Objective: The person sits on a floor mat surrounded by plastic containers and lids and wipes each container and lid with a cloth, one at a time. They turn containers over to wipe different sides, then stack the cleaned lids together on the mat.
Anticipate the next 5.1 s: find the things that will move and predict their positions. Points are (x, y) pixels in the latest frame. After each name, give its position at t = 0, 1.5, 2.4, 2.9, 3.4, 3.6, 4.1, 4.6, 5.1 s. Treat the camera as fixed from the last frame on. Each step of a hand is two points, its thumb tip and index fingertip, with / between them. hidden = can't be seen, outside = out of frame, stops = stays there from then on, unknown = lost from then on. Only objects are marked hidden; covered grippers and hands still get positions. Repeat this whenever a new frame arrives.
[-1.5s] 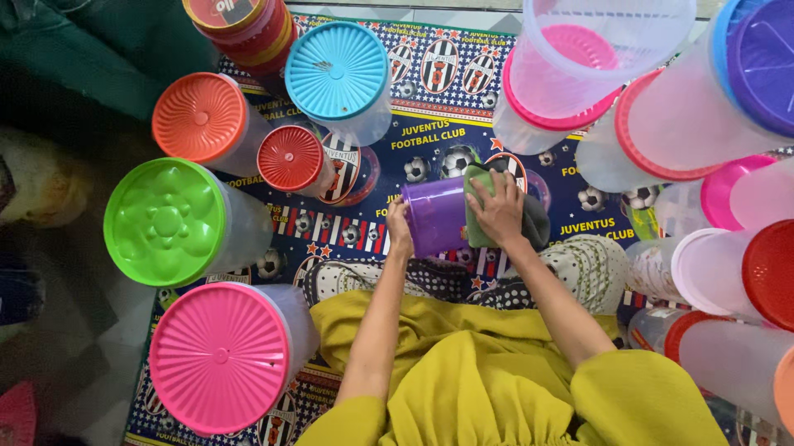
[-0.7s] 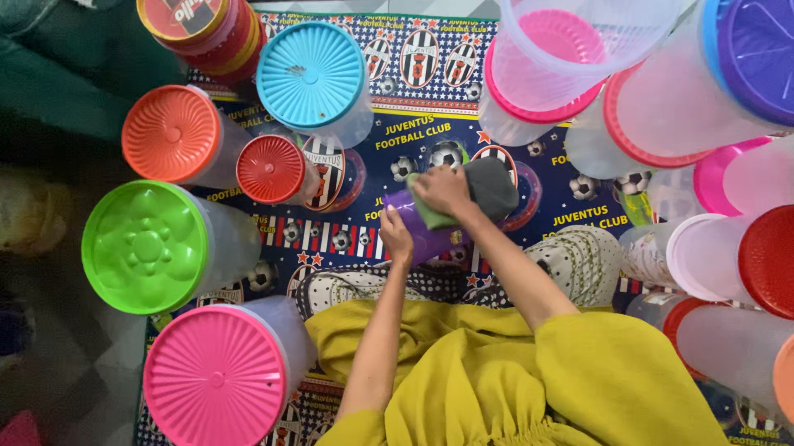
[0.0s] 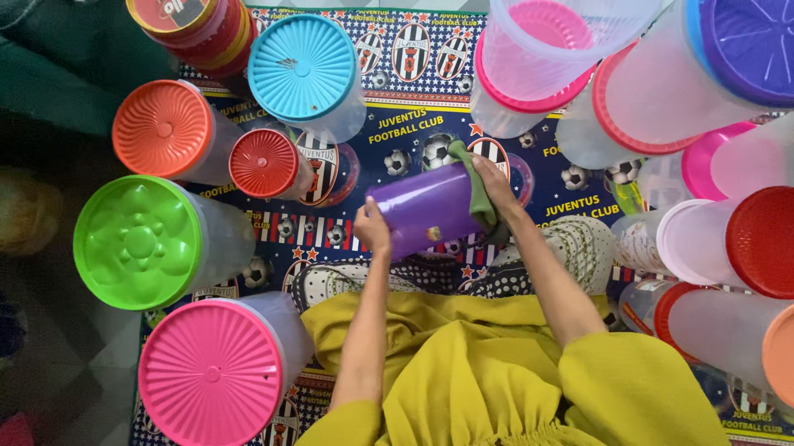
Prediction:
purple plastic container: (427, 208) (388, 218) (420, 178) (430, 222) (432, 218) (436, 220) (429, 190) stops
green and grey cloth: (480, 195) (444, 225) (434, 228) (457, 201) (466, 199) (473, 205) (474, 208) (456, 222) (463, 212)
left hand: (369, 198)/(370, 203) (329, 214)/(335, 226) (383, 214)/(397, 180) (408, 199)/(405, 181) (404, 193)/(414, 170) (408, 196)/(418, 171) (422, 176)/(425, 153) (437, 182)/(434, 165) (444, 183)/(438, 165)
right hand: (475, 160)/(465, 155) (448, 192)/(453, 183) (445, 226)/(455, 199) (455, 206)/(457, 167) (473, 195)/(485, 172) (493, 203)/(500, 183) (433, 205)/(438, 192) (411, 204)/(411, 182) (419, 195)/(419, 181)

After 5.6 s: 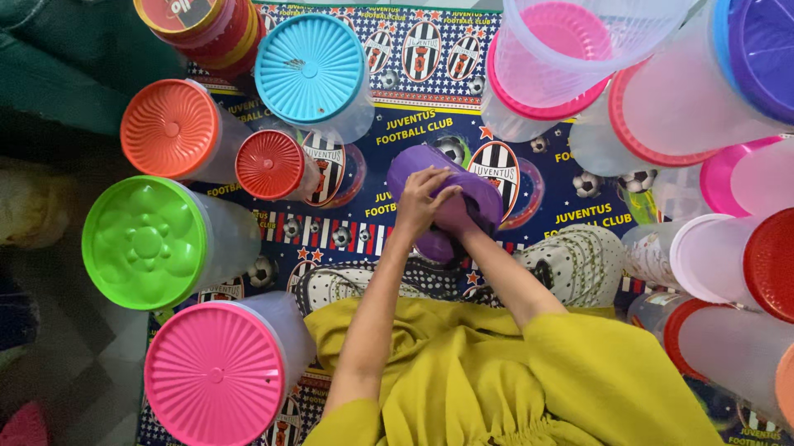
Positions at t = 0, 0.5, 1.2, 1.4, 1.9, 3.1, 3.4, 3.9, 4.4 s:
purple plastic container: (443, 199) (443, 192) (430, 209) (422, 210) (419, 242) (483, 213) (477, 218) (482, 218) (473, 214)
green and grey cloth: (469, 221) (453, 257) (433, 251) (431, 232) (470, 266) (478, 258) (503, 257) (497, 240) (471, 255)
left hand: (458, 192)/(450, 174) (452, 181)/(445, 166) (414, 192)/(409, 179) (404, 200)/(390, 186) (472, 258)/(478, 229) (515, 214)/(510, 194) (507, 207)/(499, 191) (511, 207)/(500, 190) (492, 193)/(485, 179)
right hand: (421, 200)/(424, 180) (429, 233)/(420, 218) (401, 221)/(399, 209) (396, 217)/(391, 202) (419, 233)/(419, 213) (453, 205)/(462, 184) (469, 236)/(461, 215) (448, 196)/(462, 177) (451, 239)/(453, 223)

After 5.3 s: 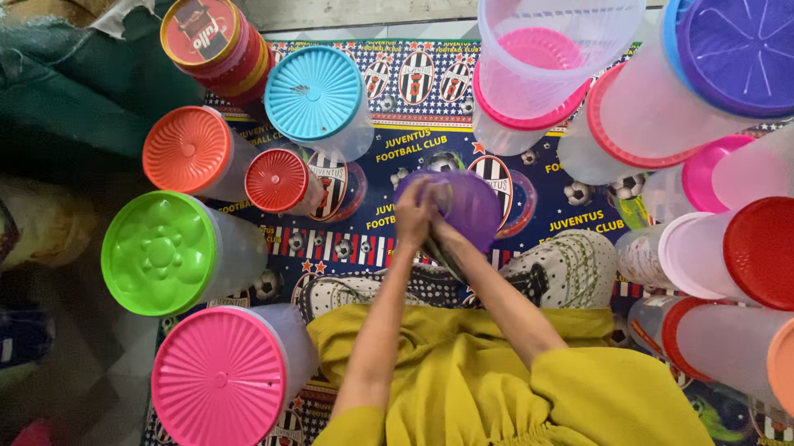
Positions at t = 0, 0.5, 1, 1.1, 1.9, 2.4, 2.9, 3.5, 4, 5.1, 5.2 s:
purple plastic container: (452, 211) (419, 233) (428, 226) (425, 226) (416, 231) (417, 229) (416, 229) (418, 230) (421, 229) (403, 215) (398, 213)
green and grey cloth: (440, 250) (440, 276) (462, 225) (460, 225) (430, 229) (440, 224) (441, 234) (446, 229) (432, 251) (484, 196) (496, 186)
left hand: (431, 188)/(430, 178) (437, 215)/(452, 184) (427, 207)/(426, 190) (426, 203)/(423, 188) (392, 207)/(392, 197) (393, 208)/(393, 197) (398, 205)/(395, 194) (402, 208)/(400, 196) (405, 206)/(401, 195) (363, 189)/(365, 193) (355, 192)/(362, 196)
right hand: (426, 208)/(437, 196) (402, 249)/(403, 235) (410, 232)/(420, 203) (407, 236)/(416, 201) (385, 245)/(377, 229) (396, 218)/(394, 194) (388, 231)/(381, 222) (403, 225)/(407, 205) (396, 222)/(384, 230) (462, 193)/(461, 167) (477, 186)/(477, 160)

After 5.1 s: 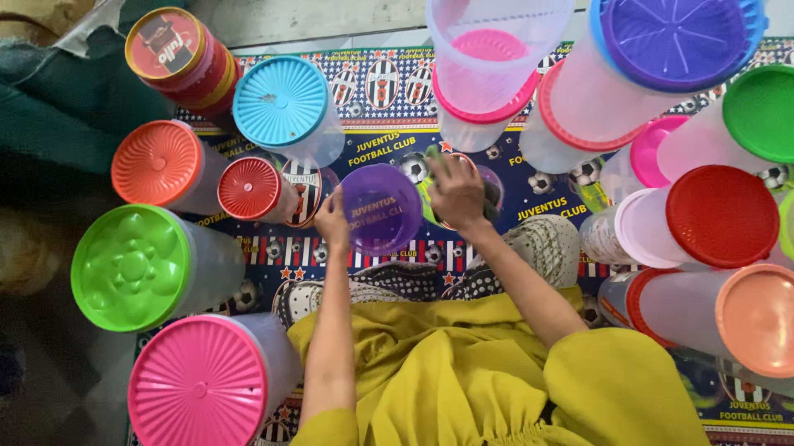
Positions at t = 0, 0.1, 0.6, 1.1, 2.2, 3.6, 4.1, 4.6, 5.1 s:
purple plastic container: (378, 211) (374, 209) (382, 207) (395, 210) (392, 212) (383, 231) stops
purple round lid: (671, 28) (671, 28) (671, 28) (668, 31) (399, 200) (395, 216) (396, 229) (395, 228) (388, 224)
green and grey cloth: (454, 186) (465, 176) (473, 196) stops
left hand: (338, 186)/(340, 191) (330, 190)/(338, 194) (335, 196)/(340, 198) (348, 209)/(353, 208) (345, 191)/(349, 194) (348, 188)/(344, 191) (348, 192)/(352, 213) (345, 192)/(346, 215) (347, 202)/(340, 223)
right hand: (433, 184)/(430, 159) (447, 177)/(445, 152) (556, 122)/(557, 105) (639, 88)/(643, 77) (424, 236)/(415, 231) (382, 187)/(388, 166) (375, 176)/(389, 185) (383, 176)/(398, 181) (399, 181)/(417, 191)

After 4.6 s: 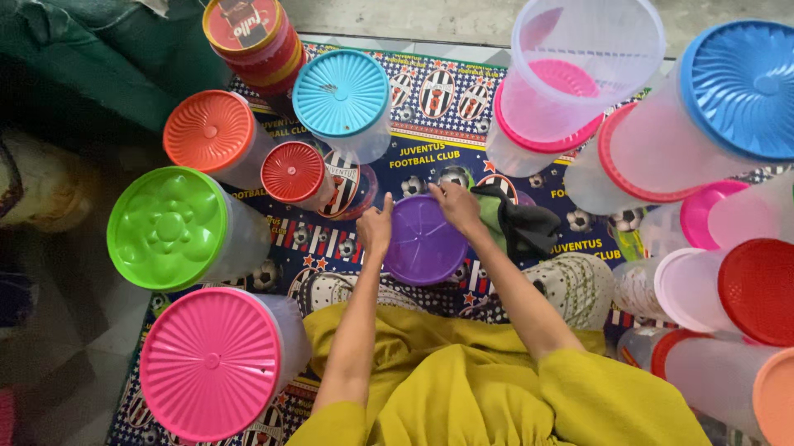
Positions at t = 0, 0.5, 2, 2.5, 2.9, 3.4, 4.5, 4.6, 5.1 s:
purple plastic container: (423, 244) (422, 237) (421, 205) (520, 210) (556, 209) (559, 212) (547, 205) stops
purple round lid: (423, 239) (421, 233) (418, 193) (524, 199) (566, 201) (574, 200) (569, 190) stops
left hand: (389, 195)/(382, 217) (389, 204)/(376, 223) (361, 187)/(375, 205) (482, 200)/(473, 203) (527, 209)/(517, 195) (535, 207)/(522, 191) (369, 211)/(358, 207) (347, 218)/(339, 215) (242, 241)/(236, 230)
right hand: (429, 187)/(442, 195) (445, 196)/(458, 208) (479, 197)/(472, 172) (570, 205)/(564, 195) (607, 207)/(602, 205) (616, 209)/(610, 208) (401, 211)/(405, 193) (375, 221)/(377, 202) (268, 276)/(262, 255)

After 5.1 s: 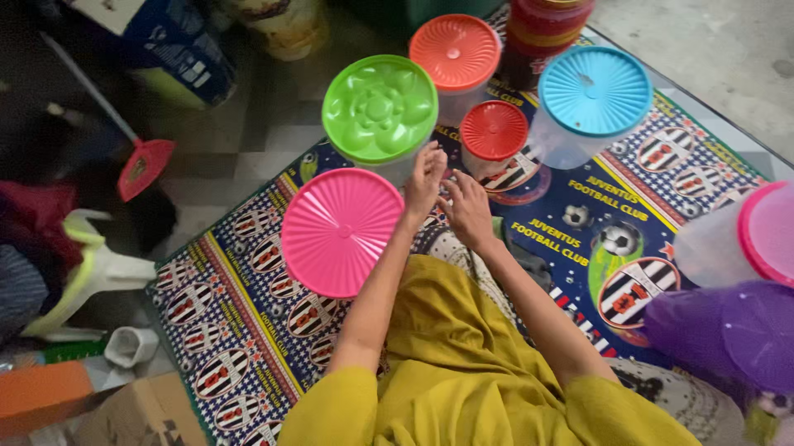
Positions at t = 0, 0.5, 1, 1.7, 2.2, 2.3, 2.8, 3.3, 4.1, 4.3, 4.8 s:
clear container with orange ribbed lid: (455, 52) (455, 52) (455, 52) (455, 52) (455, 52) (455, 52) (455, 52) (445, 58) (577, 129) (618, 182) (635, 221)
left hand: (440, 159)/(434, 146) (312, 195)/(300, 189) (289, 211)/(288, 209) (288, 201)/(286, 198) (321, 157)/(315, 148) (354, 136)/(354, 130) (454, 92)/(450, 93) (454, 87)/(438, 96) (513, 139)/(501, 118) (555, 176)/(543, 155) (590, 213)/(583, 195)
right hand: (437, 201)/(445, 181) (387, 205)/(396, 188) (392, 202)/(390, 192) (396, 202)/(401, 191) (408, 187)/(411, 184) (424, 167)/(427, 165) (466, 91)/(465, 92) (465, 82)/(480, 78) (620, 186)/(642, 167) (650, 240)/(673, 226) (657, 271)/(669, 264)

